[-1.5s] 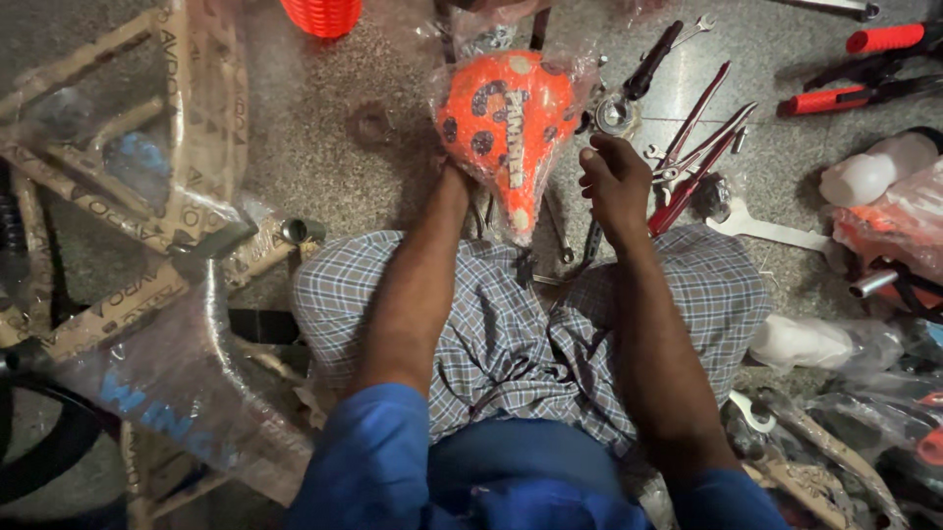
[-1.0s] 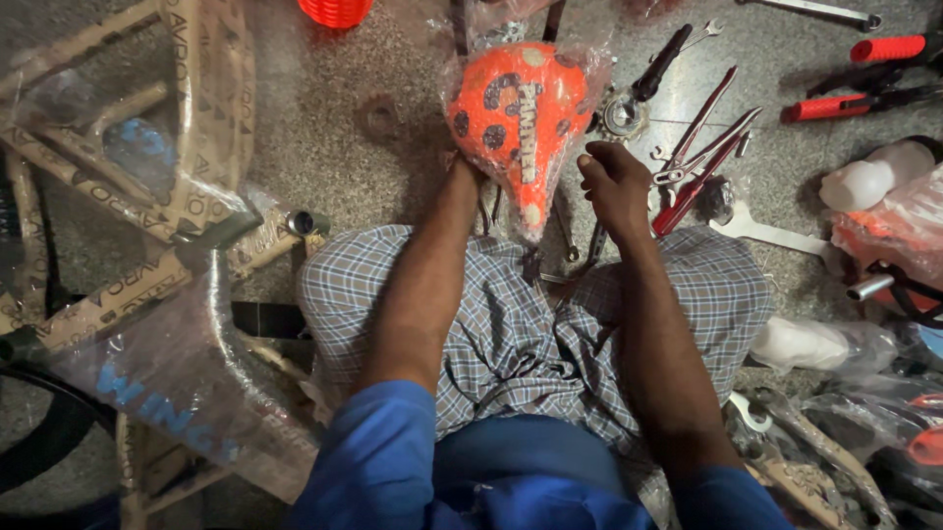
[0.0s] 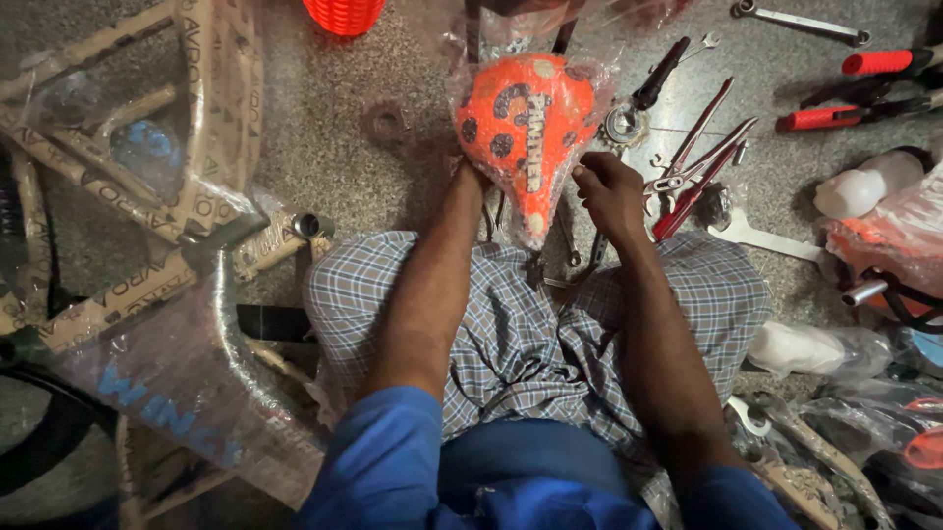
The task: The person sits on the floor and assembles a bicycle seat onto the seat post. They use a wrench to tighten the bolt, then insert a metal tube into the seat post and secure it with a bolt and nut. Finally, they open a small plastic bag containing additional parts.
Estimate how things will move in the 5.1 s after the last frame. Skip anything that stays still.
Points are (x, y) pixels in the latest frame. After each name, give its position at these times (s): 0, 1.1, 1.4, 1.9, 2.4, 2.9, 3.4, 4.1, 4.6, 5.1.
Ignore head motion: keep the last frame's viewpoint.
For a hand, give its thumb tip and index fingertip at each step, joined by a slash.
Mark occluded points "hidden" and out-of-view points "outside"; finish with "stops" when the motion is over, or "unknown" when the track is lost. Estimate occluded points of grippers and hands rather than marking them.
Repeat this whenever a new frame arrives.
orange plastic-wrapped bicycle seat with post and black backrest loop: (528, 125) (526, 127) (528, 127) (538, 91) (555, 61) (514, 29) (576, 55) (572, 63) (579, 80) (581, 75)
slim silver combination wrench: (566, 228) (566, 228) (566, 228) (566, 228) (566, 228) (563, 186) (636, 108) (614, 144) (582, 137) (636, 110)
left hand: (531, 98)/(523, 86) (526, 95)/(520, 88) (526, 95)/(520, 90) (535, 94)/(531, 91) (557, 108)/(556, 107) (533, 72)/(527, 91) (568, 97)/(563, 118) (569, 102)/(566, 118) (577, 112)/(569, 92) (573, 110)/(576, 116)
right hand: (579, 169)/(580, 163) (587, 171)/(583, 160) (587, 173)/(582, 163) (575, 180)/(602, 134) (571, 185)/(580, 170) (566, 206)/(566, 203) (653, 129)/(659, 129) (614, 164)/(601, 190) (574, 169)/(553, 180) (661, 137)/(664, 145)

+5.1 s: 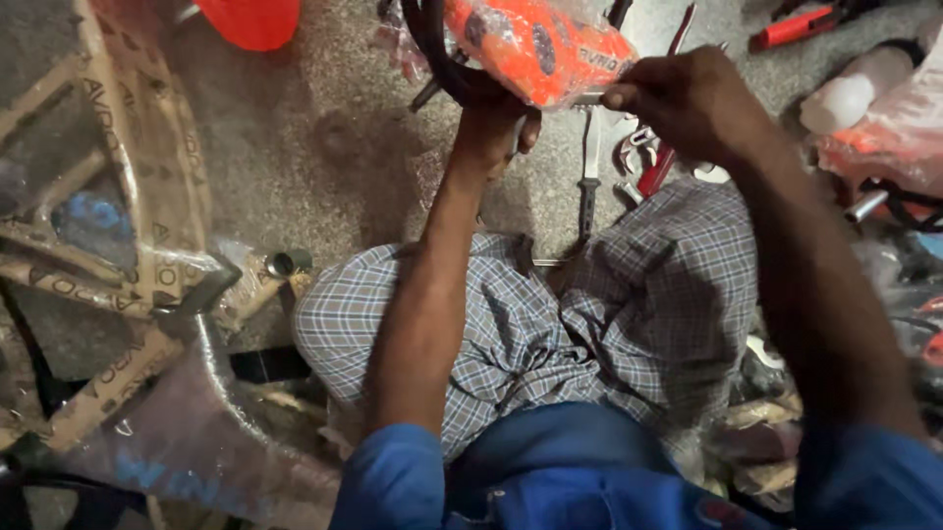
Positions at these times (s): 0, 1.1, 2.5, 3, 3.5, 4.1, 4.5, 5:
orange plastic-wrapped bicycle seat with post and black backrest loop: (533, 49) (519, 65) (545, 62) (544, 53) (544, 57) (535, 47) (538, 57) (561, 57)
slim silver combination wrench: (595, 99) (538, 153) (600, 116) (578, 144) (553, 148) (569, 136) (557, 157) (591, 140)
left hand: (532, 90)/(536, 93) (547, 95)/(535, 107) (547, 108)/(541, 119) (544, 94)/(543, 105) (557, 105)/(547, 101) (546, 92)/(543, 105) (554, 100)/(550, 110) (568, 111)/(561, 114)
right hand: (630, 103)/(634, 108) (547, 152)/(524, 173) (619, 124)/(620, 137) (598, 150)/(589, 175) (566, 157)/(546, 180) (584, 145)/(575, 174) (570, 177)/(547, 211) (597, 143)/(594, 171)

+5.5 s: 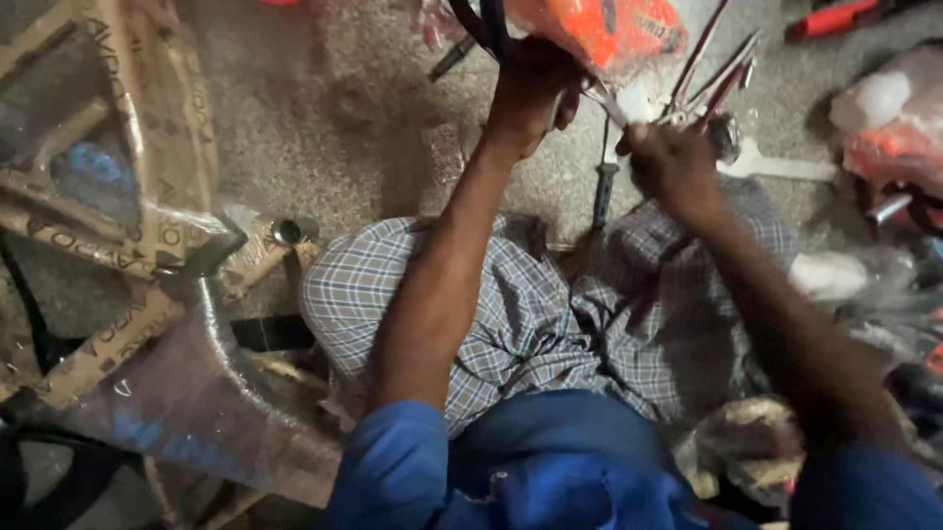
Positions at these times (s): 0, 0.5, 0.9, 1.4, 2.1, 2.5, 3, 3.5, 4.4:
orange plastic-wrapped bicycle seat with post and black backrest loop: (589, 26) (584, 26) (552, 29) (577, 34) (564, 27) (554, 33) (571, 31) (575, 40) (591, 47)
slim silver combination wrench: (613, 112) (627, 90) (551, 120) (624, 94) (619, 85) (574, 133) (615, 91) (566, 132) (573, 154)
left hand: (580, 75)/(573, 84) (570, 66)/(566, 78) (559, 67)/(554, 73) (577, 79)/(568, 98) (559, 66)/(553, 84) (582, 72)/(565, 63) (566, 66)/(559, 91) (582, 73)/(568, 85) (605, 83)/(584, 80)
right hand: (624, 127)/(625, 166) (646, 101)/(649, 123) (562, 153)/(537, 183) (647, 98)/(650, 112) (641, 98)/(642, 121) (584, 133)/(564, 161) (638, 99)/(640, 126) (572, 159)/(549, 184) (583, 164)/(558, 184)

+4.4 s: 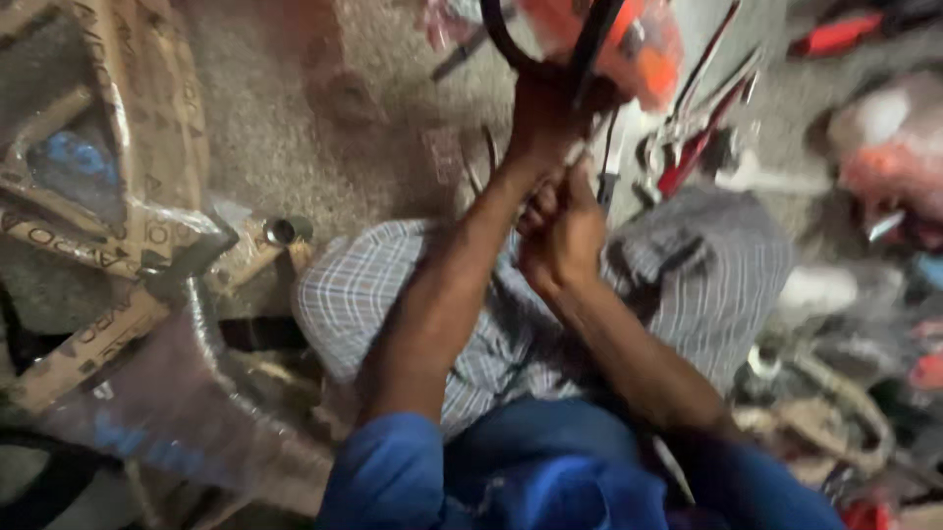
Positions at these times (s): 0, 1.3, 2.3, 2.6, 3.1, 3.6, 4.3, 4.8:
orange plastic-wrapped bicycle seat with post and black backrest loop: (607, 44) (595, 12) (586, 8) (579, 3) (595, 14) (568, 6) (590, 5) (609, 27)
slim silver combination wrench: (581, 155) (542, 158) (596, 141) (599, 137) (643, 106) (587, 130) (624, 118) (619, 142)
left hand: (619, 83)/(597, 78) (596, 77)/(581, 85) (621, 72)/(603, 64) (598, 59)/(585, 70) (600, 73)/(587, 81) (589, 66)/(585, 68) (607, 73)/(592, 84) (595, 73)/(587, 80)
right hand: (591, 166)/(563, 185) (563, 170)/(535, 202) (597, 159)/(571, 184) (596, 172)/(554, 213) (670, 129)/(659, 149) (595, 159)/(561, 186) (630, 137)/(614, 159) (637, 158)/(619, 198)

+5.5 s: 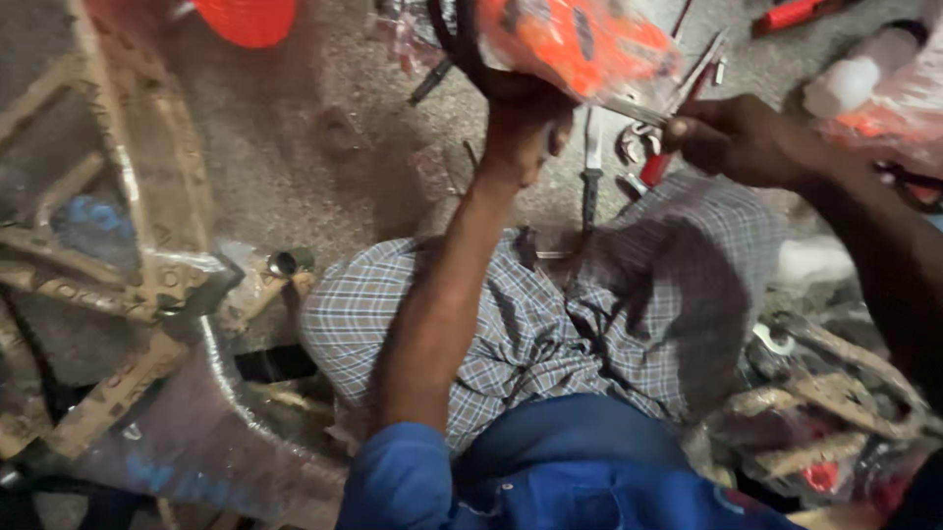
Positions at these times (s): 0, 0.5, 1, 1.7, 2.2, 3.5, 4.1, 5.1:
orange plastic-wrapped bicycle seat with post and black backrest loop: (572, 47) (548, 43) (536, 39) (588, 53) (564, 30) (525, 36) (546, 37) (503, 45)
slim silver combination wrench: (642, 115) (547, 154) (571, 162) (654, 141) (604, 157) (582, 136) (591, 148) (533, 147)
left hand: (580, 91)/(565, 109) (582, 92)/(571, 79) (591, 92)/(573, 109) (597, 104)/(595, 119) (601, 99)/(591, 117) (555, 84)/(545, 101) (551, 73)/(537, 116) (557, 91)/(545, 86)
right hand: (673, 128)/(671, 146) (556, 187)/(529, 224) (571, 189)/(541, 225) (683, 156)/(681, 188) (602, 177)/(583, 202) (591, 149)/(577, 183) (610, 181)/(583, 221) (541, 176)/(511, 214)

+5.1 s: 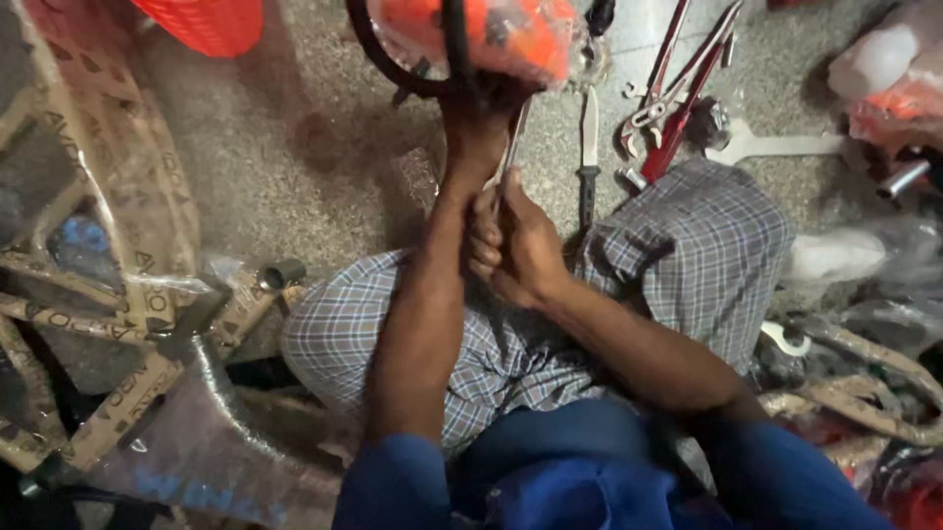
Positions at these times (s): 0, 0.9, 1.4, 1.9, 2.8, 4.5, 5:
orange plastic-wrapped bicycle seat with post and black backrest loop: (479, 35) (499, 37) (449, 32) (420, 27) (444, 192) hidden hidden
slim silver combination wrench: (514, 144) (562, 130) (504, 149) (511, 126) (494, 193) hidden hidden
left hand: (539, 81)/(527, 76) (513, 100)/(506, 116) (491, 81)/(476, 82) (475, 88)/(466, 88) (469, 261)/(461, 258) (862, 355)/(890, 334) (767, 257)/(770, 240)
right hand: (525, 174)/(495, 216) (583, 136)/(574, 159) (513, 161)/(495, 189) (522, 157)/(531, 168) (508, 169)/(510, 157) unknown

